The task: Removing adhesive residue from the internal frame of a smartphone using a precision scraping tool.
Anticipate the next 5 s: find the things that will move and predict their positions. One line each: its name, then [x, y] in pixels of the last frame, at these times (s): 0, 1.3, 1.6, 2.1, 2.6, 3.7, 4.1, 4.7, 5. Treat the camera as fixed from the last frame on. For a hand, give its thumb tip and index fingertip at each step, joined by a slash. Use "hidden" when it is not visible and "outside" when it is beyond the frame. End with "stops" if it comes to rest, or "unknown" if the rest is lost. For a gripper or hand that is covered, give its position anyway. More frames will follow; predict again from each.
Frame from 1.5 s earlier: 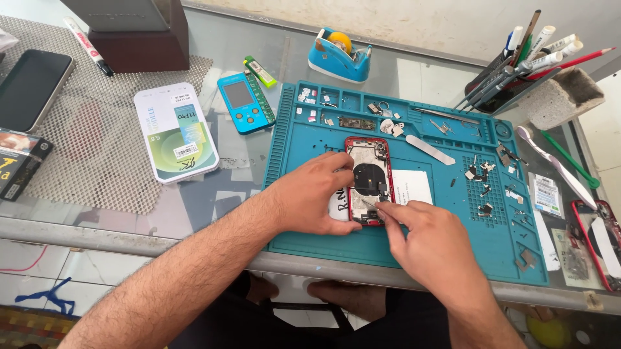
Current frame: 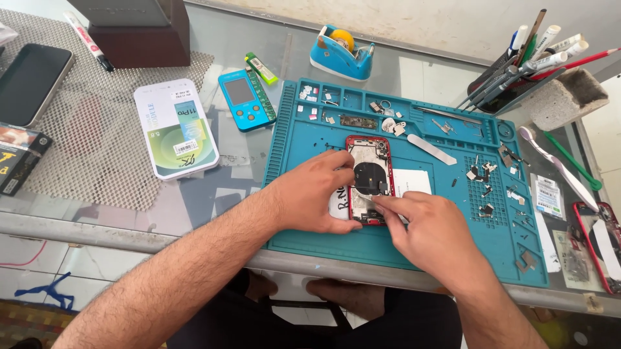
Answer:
thin metal scraping tool: [370, 198] [368, 196] [376, 201] [584, 125] [611, 106] [610, 101] [612, 102] [608, 100] outside
right hand: [384, 208]/[376, 204] [378, 203]/[369, 197] [380, 205]/[372, 199] [581, 134]/[572, 118] outside/[608, 103] [620, 104]/[613, 101] outside/[613, 94] [618, 113]/[610, 91] [609, 110]/[609, 97]

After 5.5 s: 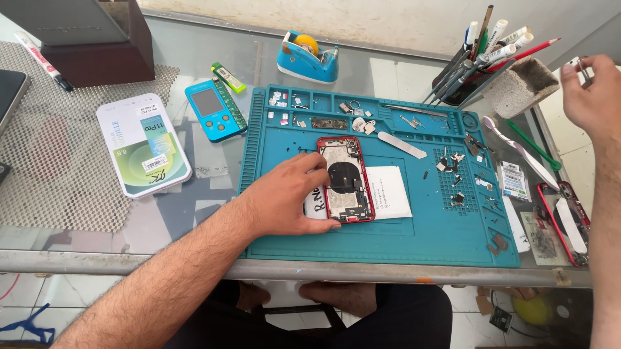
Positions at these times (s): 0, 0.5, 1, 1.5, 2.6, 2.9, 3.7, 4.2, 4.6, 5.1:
thin metal scraping tool: [582, 71] [568, 66] [592, 58] hidden [361, 186] [355, 190] [353, 185] [355, 195] [370, 193] [366, 205]
red smartphone frame: [345, 180] [346, 179] [347, 177] [347, 182] [355, 186] stops
left hand: [335, 228]/[326, 185] [337, 228]/[326, 186] [337, 226]/[328, 187] [327, 193]/[326, 179] [350, 239]/[347, 147] [352, 240]/[346, 148] [351, 242]/[348, 146] [350, 241]/[348, 147] [344, 239]/[351, 142] [343, 240]/[352, 142]
right hand: [567, 66]/[574, 74] [568, 71]/[560, 73] [590, 76]/[592, 74] [574, 94]/[568, 93] [366, 188]/[355, 174] [364, 187]/[358, 182] [362, 182]/[358, 179] [362, 193]/[359, 190] [381, 196]/[375, 192] [384, 205]/[372, 203]

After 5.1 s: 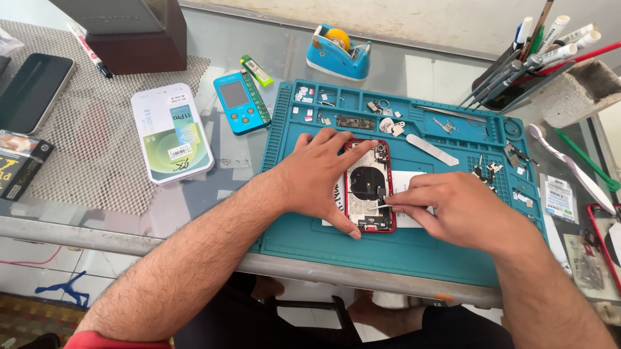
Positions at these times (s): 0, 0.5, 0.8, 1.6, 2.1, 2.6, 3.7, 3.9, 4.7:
thin metal scraping tool: [383, 207] [384, 202] [384, 200] [372, 205] [370, 200] [369, 202] [367, 199] [367, 199] [369, 203]
right hand: [402, 209]/[390, 206] [401, 206]/[391, 202] [404, 206]/[390, 201] [396, 210]/[379, 205] [391, 209]/[377, 202] [388, 211]/[375, 205] [388, 208]/[373, 204] stops

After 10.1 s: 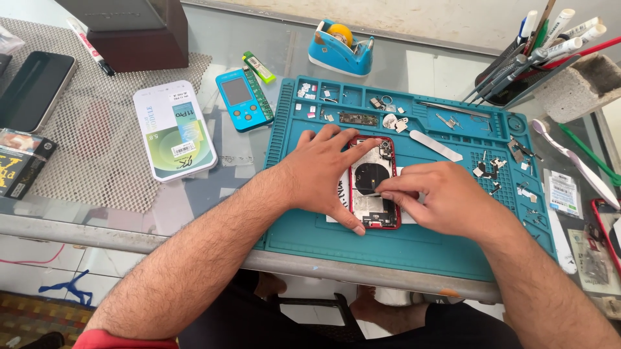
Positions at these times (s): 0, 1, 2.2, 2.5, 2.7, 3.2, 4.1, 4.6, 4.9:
thin metal scraping tool: [375, 195] [379, 196] [406, 144] [401, 152] [399, 157] [397, 155] [394, 204] [391, 205] [387, 205]
left hand: [360, 236]/[378, 139] [360, 237]/[379, 140] [340, 102]/[342, 98] [303, 81]/[292, 51] [317, 100]/[311, 75] [343, 136]/[342, 132] [354, 239]/[382, 147] [355, 237]/[379, 142] [355, 238]/[381, 141]
right hand: [388, 196]/[378, 194] [389, 196]/[380, 196] [415, 148]/[410, 146] [411, 157]/[404, 152] [409, 161]/[400, 153] [409, 160]/[402, 155] [407, 210]/[397, 208] [404, 212]/[396, 207] [402, 212]/[393, 205]

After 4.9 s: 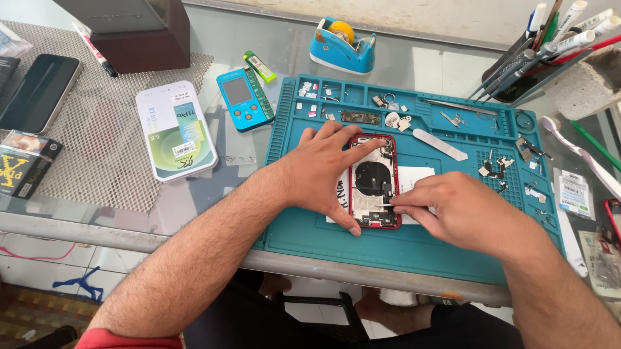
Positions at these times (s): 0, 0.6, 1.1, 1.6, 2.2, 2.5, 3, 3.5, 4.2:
thin metal scraping tool: [388, 206] [389, 201] [379, 203] [376, 203] [381, 202] [374, 205] [377, 201] [386, 181] [395, 163]
left hand: [356, 239]/[382, 140] [354, 239]/[383, 140] [355, 240]/[384, 140] [356, 239]/[383, 140] [356, 239]/[382, 141] [356, 239]/[384, 141] [356, 239]/[383, 142] [375, 198]/[377, 171] [329, 113]/[314, 118]
right hand: [403, 213]/[394, 206] [399, 208]/[393, 203] [393, 208]/[383, 205] [397, 211]/[381, 206] [395, 206]/[385, 205] [392, 211]/[379, 208] [392, 205]/[383, 203] [392, 186]/[395, 179] [402, 167]/[406, 166]

